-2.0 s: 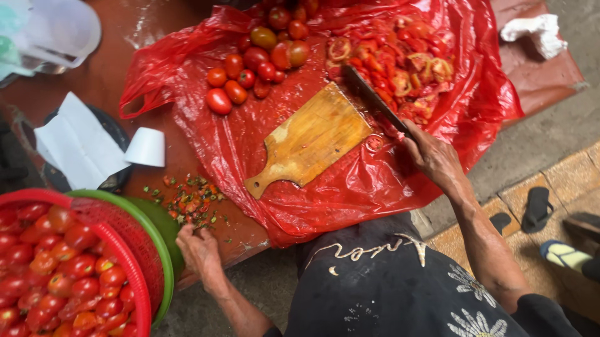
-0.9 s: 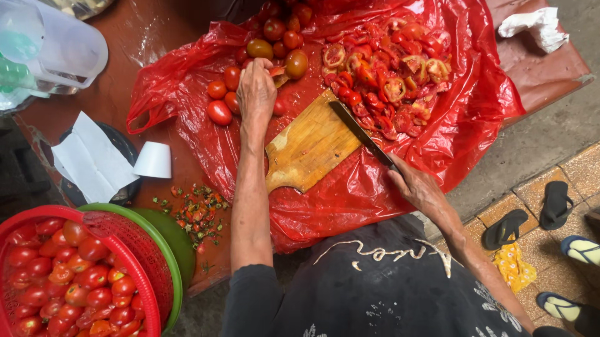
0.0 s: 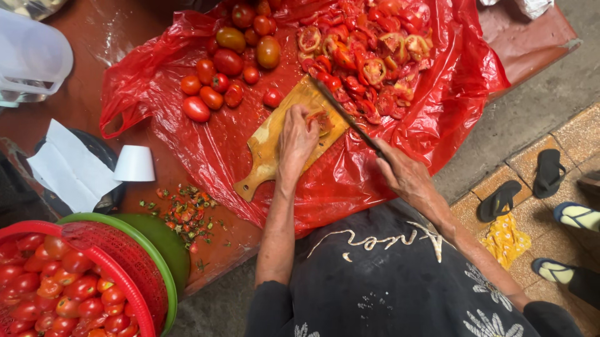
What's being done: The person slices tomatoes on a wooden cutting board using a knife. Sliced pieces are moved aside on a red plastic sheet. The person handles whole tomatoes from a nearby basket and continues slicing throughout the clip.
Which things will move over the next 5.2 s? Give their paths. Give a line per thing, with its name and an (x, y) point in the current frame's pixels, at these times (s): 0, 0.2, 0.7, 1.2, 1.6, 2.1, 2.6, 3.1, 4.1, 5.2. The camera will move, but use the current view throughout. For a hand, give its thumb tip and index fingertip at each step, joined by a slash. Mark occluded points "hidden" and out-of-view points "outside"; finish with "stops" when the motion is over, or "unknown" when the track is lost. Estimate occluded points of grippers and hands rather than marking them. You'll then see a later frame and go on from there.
kitchen knife: (349, 119) (339, 129) (337, 123) (378, 145) (370, 147) (345, 138) (372, 150) (378, 144) (345, 143) (364, 157)
partly cut tomato: (318, 123) (310, 127) (319, 118) (332, 127) (320, 131) (327, 132) (333, 131) (323, 136) stops
left hand: (310, 118)/(305, 110) (314, 130)/(308, 119) (318, 135)/(321, 126) (321, 145)/(330, 133) (315, 143)/(323, 134) (325, 137)/(323, 132) (330, 146)/(333, 139) (320, 147)/(323, 139) (322, 141)/(319, 133) (317, 145)/(316, 136)
right hand: (379, 162)/(377, 139) (370, 163)/(366, 140) (374, 159)/(369, 136) (408, 177)/(403, 155) (413, 179)/(406, 157) (385, 175)/(378, 150) (399, 177)/(393, 159) (418, 181)/(412, 159) (382, 177)/(377, 153) (410, 186)/(401, 165)

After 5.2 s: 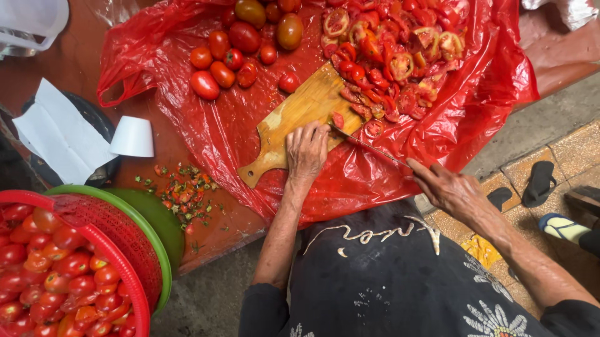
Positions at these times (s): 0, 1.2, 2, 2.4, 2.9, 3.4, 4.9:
kitchen knife: (373, 150) (353, 130) (372, 139) (345, 114) (376, 141) (379, 141) (366, 128)
small red tomato piece: (289, 82) (285, 75) (332, 116) (332, 117) (333, 119) (333, 122) (335, 117)
left hand: (326, 133)/(326, 124) (287, 83)/(277, 64) (337, 126)/(326, 106) (338, 125)/(329, 108) (338, 126)/(328, 110) (337, 127)/(328, 111) (336, 121)/(330, 107)
right hand: (418, 182)/(411, 160) (388, 163)/(382, 140) (407, 180)/(404, 155) (384, 154)/(377, 128) (414, 181)/(409, 158) (412, 171)/(408, 150) (406, 165)/(400, 142)

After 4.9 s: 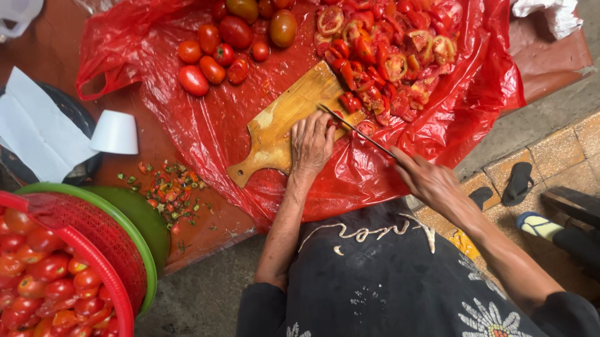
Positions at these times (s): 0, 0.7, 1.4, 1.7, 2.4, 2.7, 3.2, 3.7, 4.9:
kitchen knife: (361, 134) (350, 127) (335, 138) (357, 102) (355, 133) (334, 119) (358, 136) (339, 117) (314, 112)
small round red tomato: (260, 51) (260, 51) (260, 51) (254, 56) (320, 118) stops
left hand: (332, 127)/(327, 112) (328, 123)/(322, 113) (264, 82)/(261, 78) (253, 64)/(247, 47) (323, 125)/(313, 112) (325, 123)/(315, 110) (322, 124)/(314, 111) (322, 123)/(316, 108) (317, 122)/(314, 120)
right hand: (400, 171)/(394, 148) (389, 162)/(382, 139) (379, 173)/(368, 151) (393, 143)/(389, 118) (396, 170)/(390, 146) (376, 154)/(369, 131) (397, 174)/(392, 148) (370, 154)/(365, 130) (354, 148)/(347, 124)

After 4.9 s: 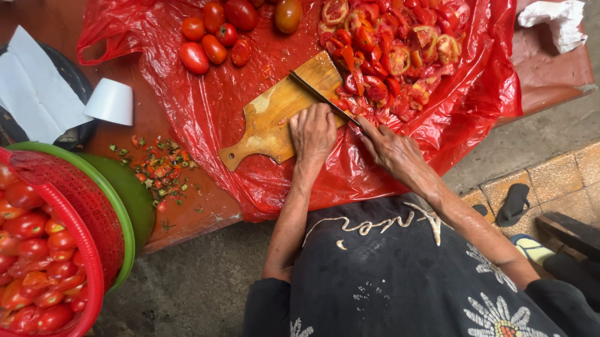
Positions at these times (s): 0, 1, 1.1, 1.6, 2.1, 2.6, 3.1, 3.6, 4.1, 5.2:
kitchen knife: (328, 101) (340, 151) (349, 145) (364, 109) (369, 126) (340, 90) (343, 105) (365, 124) (339, 95) (402, 69)
wrinkled oval red tomato: (241, 51) (241, 57) (247, 55) (343, 110) (331, 101) (330, 101) (328, 104) (329, 100) (328, 101) hidden
left hand: (329, 112)/(327, 110) (251, 67)/(237, 45) (249, 64)/(240, 43) (336, 119)/(324, 112) (329, 113)/(325, 94) (331, 111)/(328, 95) (333, 112)/(326, 97) (329, 114)/(324, 99) (326, 111)/(325, 99) (348, 96)/(350, 84)
right hand: (364, 140)/(360, 116) (378, 184)/(369, 161) (381, 180)/(373, 158) (390, 152)/(389, 127) (402, 170)/(400, 146) (374, 133)/(370, 112) (379, 145)/(375, 120) (402, 162)/(397, 137) (376, 136)/(370, 114) (422, 125)/(427, 98)

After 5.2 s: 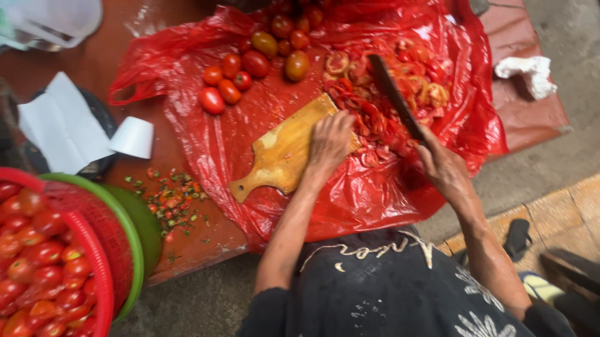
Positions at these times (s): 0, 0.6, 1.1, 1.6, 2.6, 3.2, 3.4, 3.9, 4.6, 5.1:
kitchen knife: (397, 101) (345, 155) (359, 136) (362, 150) (359, 145) (377, 136) (364, 149) (337, 131) (359, 145) (331, 125)
small tomato with green stem: (242, 81) (244, 79) (321, 122) (330, 134) (330, 135) (335, 135) (330, 137) stops
left hand: (349, 125)/(351, 114) (249, 89)/(232, 72) (322, 125)/(315, 114) (334, 140)/(325, 126) (332, 142)/(327, 130) (334, 139)/(329, 128) (334, 138)/(329, 127) (333, 137)/(328, 127) (316, 131)/(316, 120) (323, 133)/(319, 123)
right hand: (419, 151)/(422, 127) (377, 186)/(368, 166) (387, 180)/(389, 156) (395, 190)/(390, 167) (397, 182)/(390, 160) (407, 177)/(405, 154) (400, 187)/(396, 163) (372, 167)/(368, 148) (391, 181)/(388, 158) (364, 157)/(360, 135)

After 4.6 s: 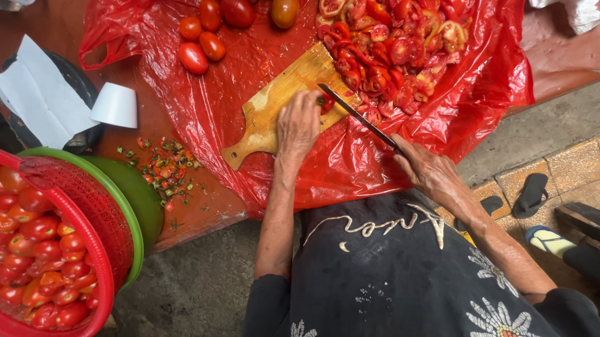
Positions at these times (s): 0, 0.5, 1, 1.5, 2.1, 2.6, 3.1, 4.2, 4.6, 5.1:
kitchen knife: (361, 119) (329, 98) (349, 112) (333, 94) (328, 87) (384, 89) (338, 142) (361, 122) (360, 128) (366, 120)
large red plum tomato: (193, 58) (193, 58) (193, 58) (193, 58) (193, 58) (193, 58) (187, 85) (325, 108) (326, 115) (327, 110)
left hand: (313, 104)/(313, 92) (321, 106)/(316, 96) (323, 105)/(320, 98) (325, 105)/(322, 98) (324, 104)/(323, 102) (159, 183)/(158, 184) (203, 98)/(175, 86) (327, 118)/(317, 96) (332, 119)/(322, 103) (331, 118)/(322, 101)
right hand: (396, 159)/(393, 133) (367, 133)/(362, 109) (385, 154)/(382, 127) (367, 132)/(363, 108) (361, 130)/(358, 105) (413, 134)/(417, 107) (380, 179)/(370, 156) (397, 167)/(394, 143) (401, 172)/(395, 147) (405, 160)/(400, 137)

